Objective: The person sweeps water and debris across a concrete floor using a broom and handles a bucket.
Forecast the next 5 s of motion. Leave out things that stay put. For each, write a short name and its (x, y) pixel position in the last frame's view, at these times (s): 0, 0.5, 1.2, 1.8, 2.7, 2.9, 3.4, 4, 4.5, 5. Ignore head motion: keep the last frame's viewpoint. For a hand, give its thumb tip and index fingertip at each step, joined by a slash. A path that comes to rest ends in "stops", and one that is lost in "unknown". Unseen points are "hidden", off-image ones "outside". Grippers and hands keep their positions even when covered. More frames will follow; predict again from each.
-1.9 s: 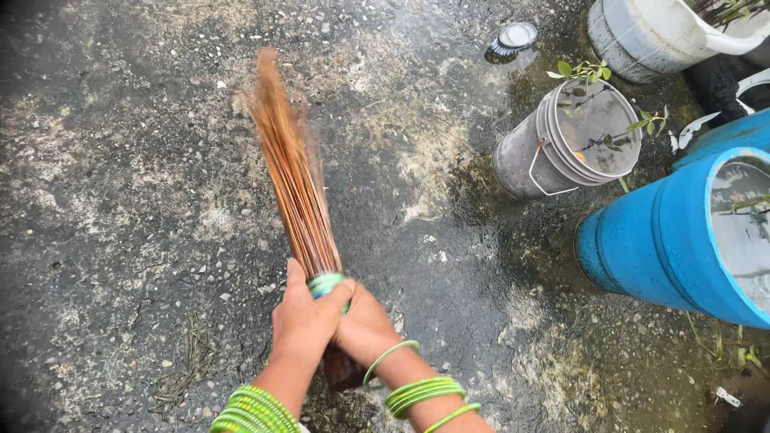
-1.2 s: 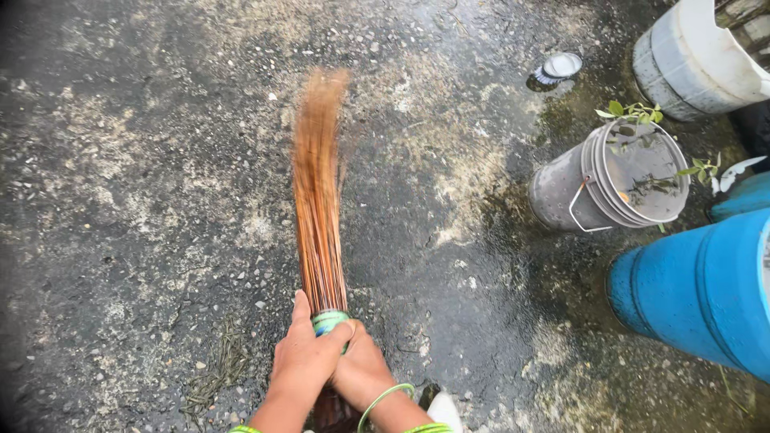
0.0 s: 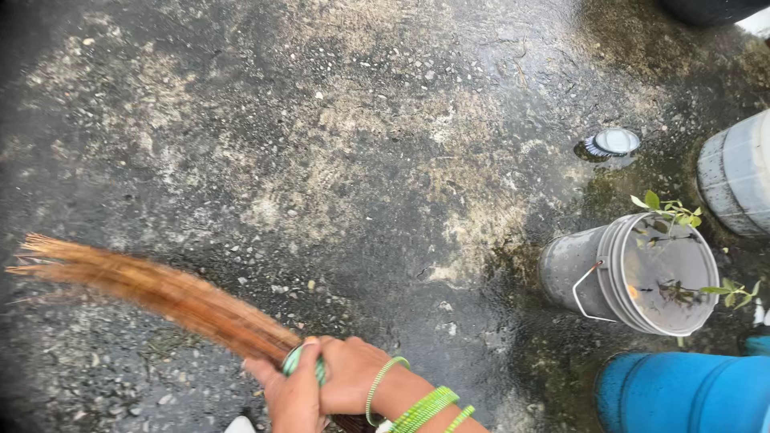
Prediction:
brown stick broom with green binding: (205, 313) (378, 197) (293, 208) (9, 294) outside (39, 220) outside (98, 114) outside (92, 52)
left hand: (308, 338)/(253, 361) (398, 280)/(339, 221) (328, 277)/(265, 231) (147, 317)/(73, 340) (40, 296)/outside (125, 282)/(61, 266) (55, 227)/outside (138, 175)/(85, 159) (15, 157)/outside (86, 101)/(47, 73)
right hand: (317, 404)/(317, 365) (361, 284)/(374, 277) (294, 309)/(311, 290) (127, 359)/(161, 323) (36, 351)/(83, 318) (91, 338)/(129, 318) outside/(41, 224) (140, 226)/(152, 206) outside/(16, 167) (104, 155)/(141, 151)

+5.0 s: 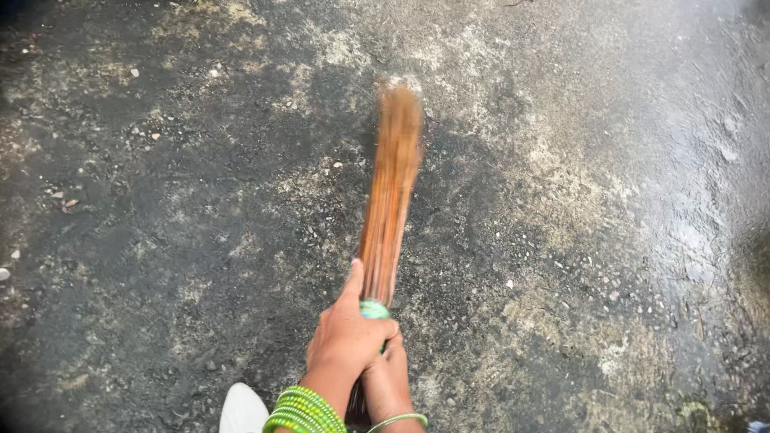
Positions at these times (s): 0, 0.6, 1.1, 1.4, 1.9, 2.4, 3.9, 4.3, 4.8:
brown stick broom with green binding: (383, 247) (119, 259) (298, 193) (107, 205) (226, 182) (106, 190) (297, 57) (307, 74) outside
left hand: (390, 333)/(348, 263) (212, 305)/(141, 306) (288, 278)/(255, 207) (178, 276)/(97, 251) (222, 253)/(188, 193) (181, 244)/(101, 241) (312, 116)/(257, 82) (313, 127)/(284, 91) (243, 33)/(203, 9)
right hand: (353, 343)/(368, 326) (191, 359)/(215, 315) (256, 287)/(282, 274) (125, 311)/(174, 278) (197, 279)/(226, 256) (156, 290)/(192, 256) (279, 143)/(302, 138) (286, 161)/(298, 156) (220, 86)/(241, 83)

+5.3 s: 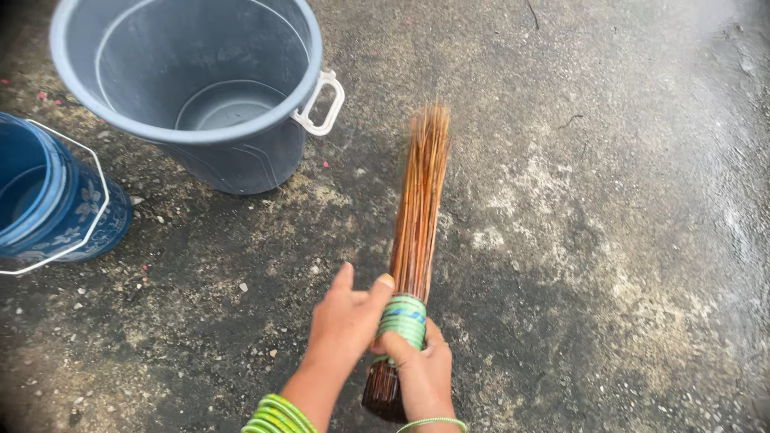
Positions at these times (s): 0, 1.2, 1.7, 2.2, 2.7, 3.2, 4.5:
brown stick broom with green binding: (411, 259) (352, 87) (339, 71) (347, 72) (397, 78) (445, 28) (504, 110)
large grey plastic bucket with white handles: (202, 84) (199, 67) (210, 83) (209, 82) (262, 53) (308, 58) (351, 94)
left hand: (385, 284)/(338, 269) (191, 149)/(126, 153) (151, 135)/(65, 135) (108, 118)/(86, 94) (179, 54)/(152, 2) (285, 44)/(267, 3) (427, 106)/(416, 91)
right hand: (383, 333)/(393, 315) (329, 161)/(345, 156) (306, 135)/(324, 136) (315, 133)/(334, 134) (353, 144)/(380, 140) (399, 91)/(415, 92) (467, 161)/(477, 158)

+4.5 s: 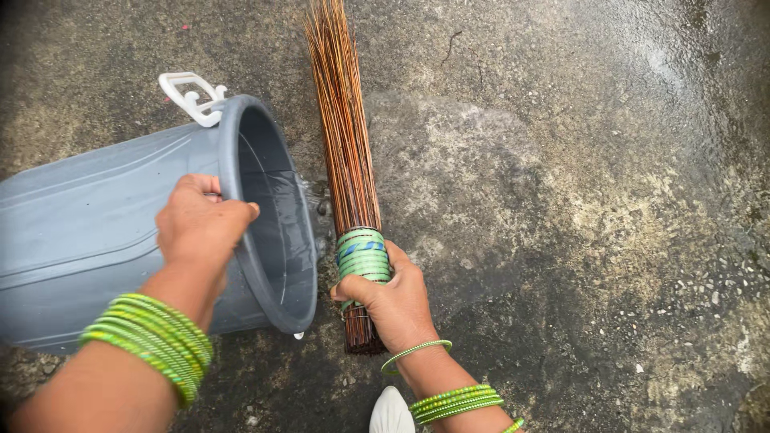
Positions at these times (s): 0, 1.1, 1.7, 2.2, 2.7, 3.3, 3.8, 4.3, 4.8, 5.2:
brown stick broom with green binding: (351, 174) (442, 168) (436, 176) (400, 181) (355, 187) (194, 189) (11, 265) (55, 286) (184, 348) (331, 262)
large grey plastic bucket with white handles: (150, 235) (209, 251) (192, 242) (205, 242) (209, 231) (127, 234) outside (25, 347) stops
left hand: (253, 211)/(226, 197) (409, 196)/(382, 202) (375, 196)/(353, 200) (309, 219)/(282, 225) (114, 244)/(14, 252) outside outside outside (210, 381)/(207, 390) (349, 353)/(317, 356)
right hand: (338, 289)/(353, 253) (421, 267)/(430, 241) (417, 272)/(425, 248) (386, 289)/(397, 258) (345, 305)/(361, 272) (217, 340)/(244, 289) (65, 414)/(106, 347) (102, 430)/(136, 367) outside/(281, 386) (376, 354)/(405, 313)

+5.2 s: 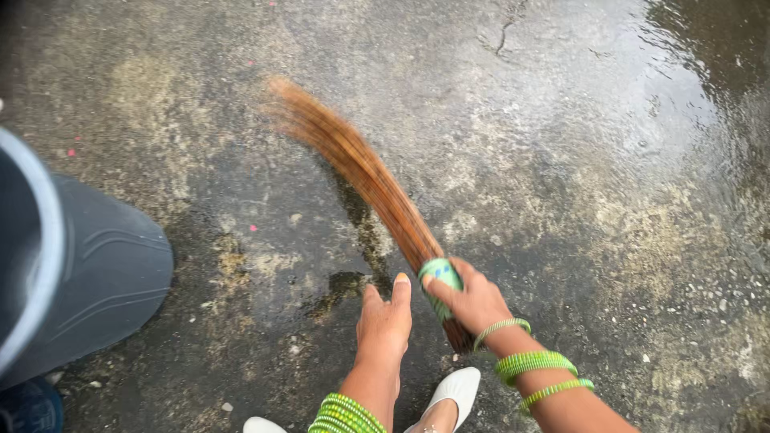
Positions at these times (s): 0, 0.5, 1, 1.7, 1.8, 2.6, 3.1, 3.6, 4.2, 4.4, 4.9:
brown stick broom with green binding: (391, 207) (345, 234) (450, 183) (481, 197) (486, 186) (431, 116) (338, 120) (434, 75) (518, 113) (532, 89) (486, 168)
left hand: (405, 278)/(368, 288) (411, 271)/(364, 301) (493, 221)/(434, 238) (528, 257)/(459, 233) (528, 237)/(458, 215) (456, 170)/(399, 146) (388, 164)/(329, 174) (466, 132)/(399, 106) (567, 161)/(502, 147) (573, 139)/(504, 124) (558, 211)/(488, 206)
right hand: (425, 285)/(448, 262) (426, 311)/(422, 266) (490, 252)/(500, 225) (519, 270)/(513, 250) (514, 258)/(510, 237) (443, 168)/(448, 163) (394, 183)/(388, 168) (448, 146)/(445, 134) (556, 177)/(543, 172) (556, 164)/(542, 149) (544, 231)/(535, 221)

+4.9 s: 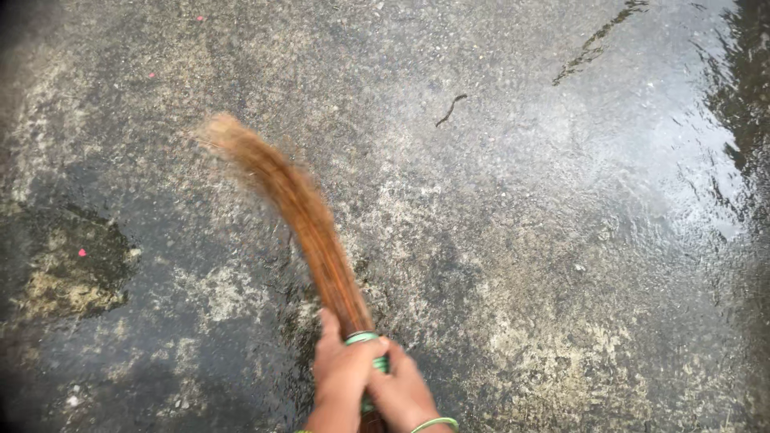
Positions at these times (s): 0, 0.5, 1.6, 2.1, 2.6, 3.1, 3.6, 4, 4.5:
brown stick broom with green binding: (328, 265) (237, 278) (230, 385) (359, 335) (407, 333) (386, 391) (483, 293) (409, 347) (522, 240)
left hand: (381, 344)/(321, 308) (299, 340)/(221, 329) (324, 417)/outside (437, 388)/(349, 384) (477, 379)/(396, 360) (481, 397)/(404, 418) (545, 358)/(468, 318) (489, 372)/(418, 398) (566, 319)/(492, 271)
right hand: (355, 364)/(372, 341) (273, 372)/(282, 346) outside/(334, 426) (426, 429)/(418, 393) (471, 420)/(459, 396) outside/(474, 403) (522, 386)/(509, 359) (515, 420)/(497, 391) (540, 344)/(537, 313)

